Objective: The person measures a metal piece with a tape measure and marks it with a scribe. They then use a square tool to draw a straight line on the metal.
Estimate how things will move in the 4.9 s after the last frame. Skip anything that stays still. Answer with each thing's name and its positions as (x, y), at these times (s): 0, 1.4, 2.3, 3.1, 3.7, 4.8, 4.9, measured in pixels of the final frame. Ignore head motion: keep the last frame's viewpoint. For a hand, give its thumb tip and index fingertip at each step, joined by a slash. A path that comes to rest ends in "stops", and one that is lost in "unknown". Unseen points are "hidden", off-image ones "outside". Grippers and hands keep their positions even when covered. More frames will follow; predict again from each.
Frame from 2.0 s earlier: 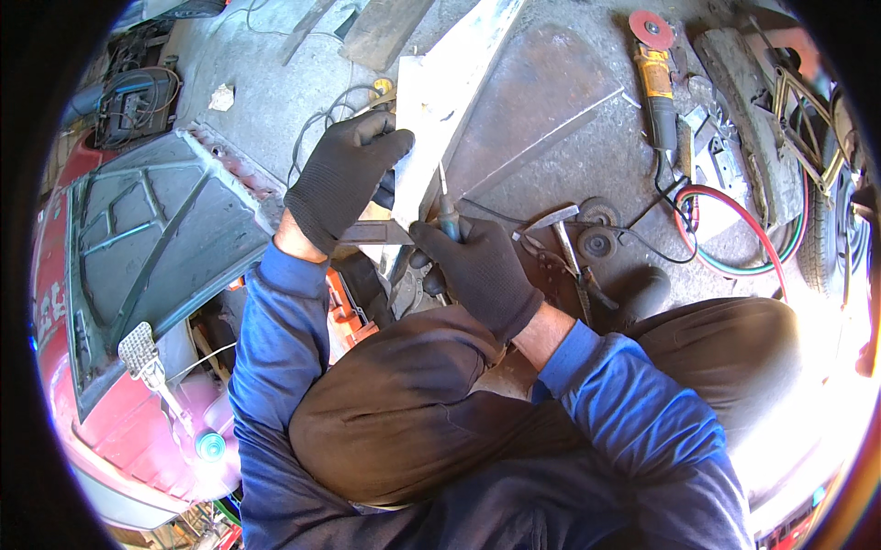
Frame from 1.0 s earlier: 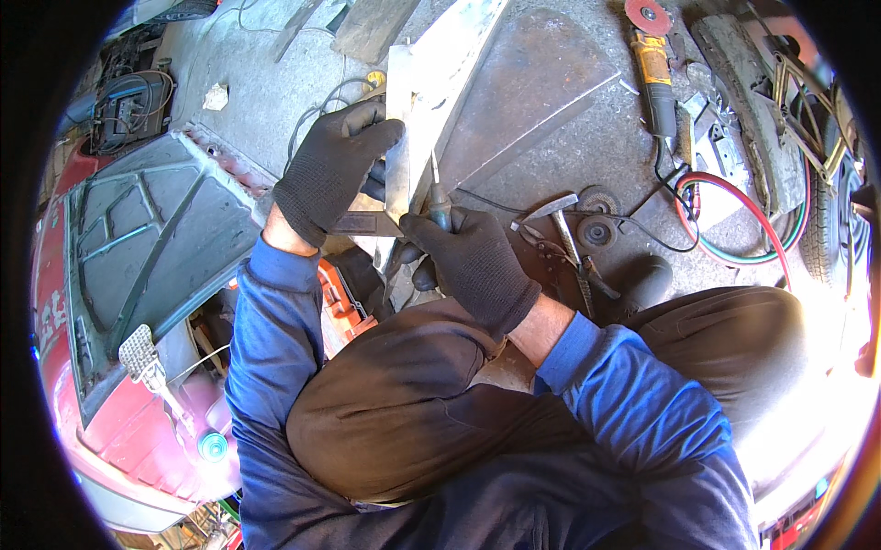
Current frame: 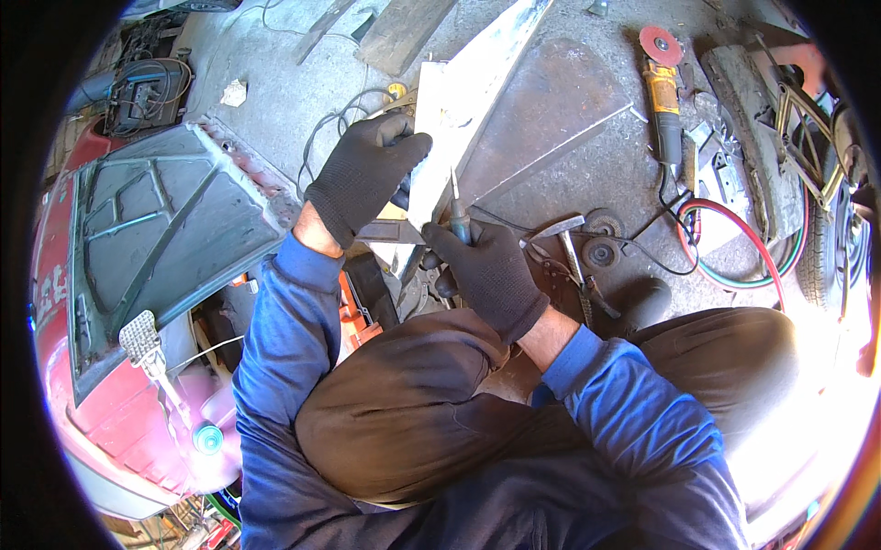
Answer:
steel try square with dark handle: (425, 172) (431, 165) (443, 159) (452, 157) (446, 155) (438, 160) (437, 160)
scribe with blue-green handle: (458, 213) (474, 216) (487, 99) (469, 99) (475, 148) (460, 206) (466, 221)
left hand: (428, 143)/(411, 151) (426, 138)/(420, 139) (438, 134)/(430, 149) (439, 132)/(432, 132) (436, 137)/(432, 137) (435, 130)/(423, 138) (436, 128)/(423, 133)
right hand: (428, 233)/(429, 258) (450, 238)/(455, 251) (476, 110)/(484, 98) (469, 113)/(478, 106) (482, 164)/(483, 148) (470, 230)/(467, 207) (480, 239)/(474, 213)

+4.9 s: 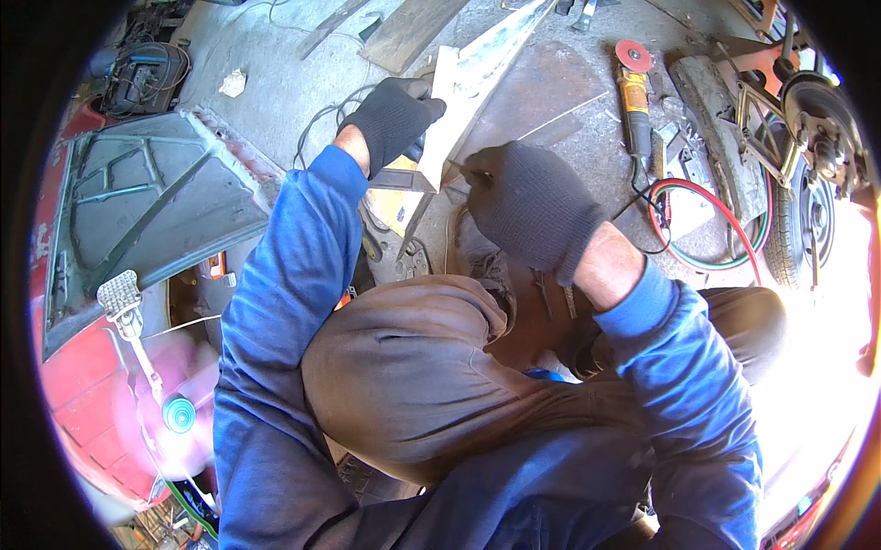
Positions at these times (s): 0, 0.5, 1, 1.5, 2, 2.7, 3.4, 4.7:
steel try square with dark handle: (436, 140) (404, 134) (324, 158) (305, 219) (673, 194) (575, 196) stops
left hand: (444, 104)/(429, 111) (391, 97)/(393, 113) (273, 158)/(290, 130) (255, 307)/(292, 292) (654, 310)/(618, 196) (627, 392)/(626, 372) (592, 363)/(602, 341) (599, 356)/(604, 342)
right hand: (484, 187)/(477, 170) (570, 295)/(568, 279) (562, 295)/(564, 260) (512, 328)/(517, 254) (632, 297)/(609, 292) (656, 247)/(653, 196) (630, 284)/(624, 213) (634, 290)/(628, 225)

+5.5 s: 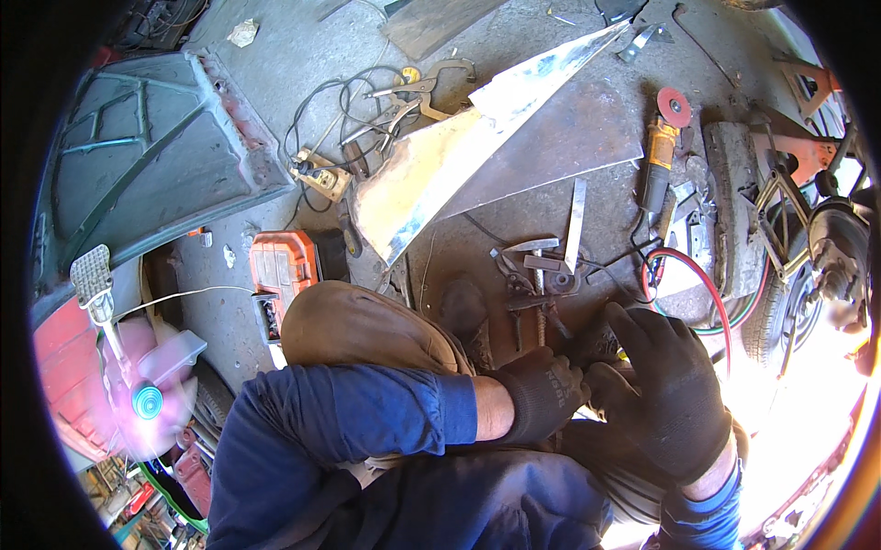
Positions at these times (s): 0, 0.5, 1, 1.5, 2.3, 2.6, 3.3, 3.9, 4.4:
left hand: (558, 407)/(566, 394) (557, 405)/(565, 398) (560, 410)/(568, 395) (562, 411)/(571, 394) (559, 416)/(564, 399) (555, 420)/(565, 397) (569, 398)/(570, 371) (514, 211)/(535, 180) (410, 103)/(431, 83)
right hand: (610, 380)/(622, 315) (603, 379)/(616, 310) (602, 385)/(615, 311) (608, 377)/(608, 310) (675, 409)/(678, 359) (653, 456)/(658, 424) (720, 448)/(725, 451) (764, 434)/(781, 430) (779, 375)/(787, 357)

